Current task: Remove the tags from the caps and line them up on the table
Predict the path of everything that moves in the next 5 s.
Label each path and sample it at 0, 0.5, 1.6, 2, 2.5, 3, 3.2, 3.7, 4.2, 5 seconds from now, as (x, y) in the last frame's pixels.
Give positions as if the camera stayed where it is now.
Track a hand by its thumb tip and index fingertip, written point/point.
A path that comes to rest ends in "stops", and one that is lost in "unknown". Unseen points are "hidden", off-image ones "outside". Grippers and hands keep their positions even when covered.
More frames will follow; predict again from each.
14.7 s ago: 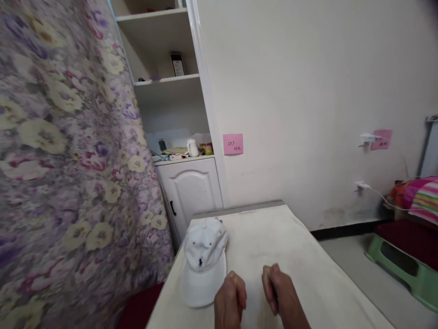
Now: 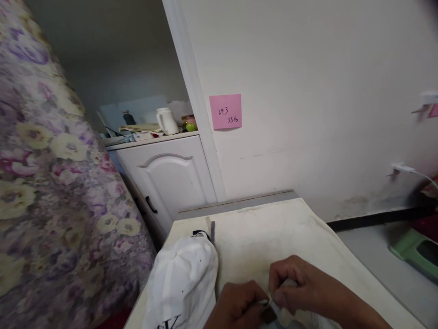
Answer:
pale blue-gray baseball cap with small dark logo: (291, 320) (287, 320) (288, 322) (289, 321) (290, 323) (291, 323) (294, 325) (295, 325) (295, 326) (293, 328)
left hand: (271, 310)/(267, 326) (271, 305)/(261, 312) (271, 299)/(261, 310) (270, 300)/(261, 309) (269, 313)/(265, 317) (273, 310)/(266, 319) (270, 314)/(266, 322) (275, 309)/(278, 319) (277, 313)/(271, 325) (277, 309)/(266, 323)
right hand: (278, 307)/(278, 307) (276, 301)/(275, 303) (274, 294)/(273, 295) (273, 296)/(273, 295) (269, 300)/(273, 300) (271, 308)/(272, 304) (275, 313)/(275, 309) (276, 306)/(276, 301) (279, 306)/(277, 302) (274, 304)/(278, 306)

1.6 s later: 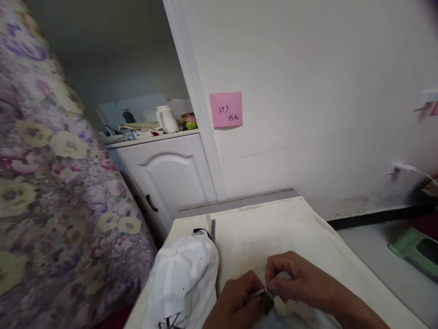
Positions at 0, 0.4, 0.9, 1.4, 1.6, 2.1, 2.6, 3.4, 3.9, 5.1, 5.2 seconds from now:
pale blue-gray baseball cap with small dark logo: (289, 319) (290, 318) (290, 320) (292, 320) (295, 321) (296, 322) (296, 323) (294, 325) (293, 326) (286, 326) (281, 327)
left hand: (272, 296)/(261, 307) (271, 297)/(262, 306) (270, 310)/(266, 314) (274, 307)/(267, 316) (270, 311)/(267, 319) (276, 306)/(278, 316) (278, 310)/(272, 322) (278, 306)/(267, 320) (275, 303)/(262, 318) (266, 306)/(261, 316) (267, 308)/(262, 318)
right hand: (274, 291)/(274, 292) (274, 293)/(274, 292) (270, 297)/(274, 297) (272, 305)/(273, 301) (276, 310)/(276, 306) (276, 303)/(277, 299) (280, 303)/(278, 299) (275, 301)/(279, 303) (274, 295)/(280, 300) (272, 299)/(281, 308) (271, 303)/(281, 311)

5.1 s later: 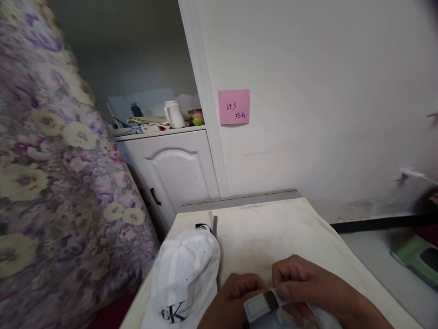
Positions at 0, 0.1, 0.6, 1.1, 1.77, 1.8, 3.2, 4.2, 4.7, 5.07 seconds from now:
pale blue-gray baseball cap with small dark logo: (287, 320) (283, 320) (280, 321) (279, 320) (279, 321) (279, 321) (282, 327) outside outside outside
left hand: (268, 300)/(262, 309) (269, 302)/(263, 311) (262, 294)/(261, 305) (263, 298)/(259, 306) (264, 302)/(254, 307) (264, 302)/(254, 307) (270, 300)/(260, 303) (272, 296)/(259, 314) (259, 280)/(264, 313) (263, 285)/(267, 311)
right hand: (275, 293)/(283, 302) (274, 297)/(283, 305) (274, 293)/(283, 301) (272, 295)/(282, 301) (274, 295)/(284, 303) (274, 295)/(283, 302) (278, 300)/(287, 304) (280, 323)/(289, 319) stops

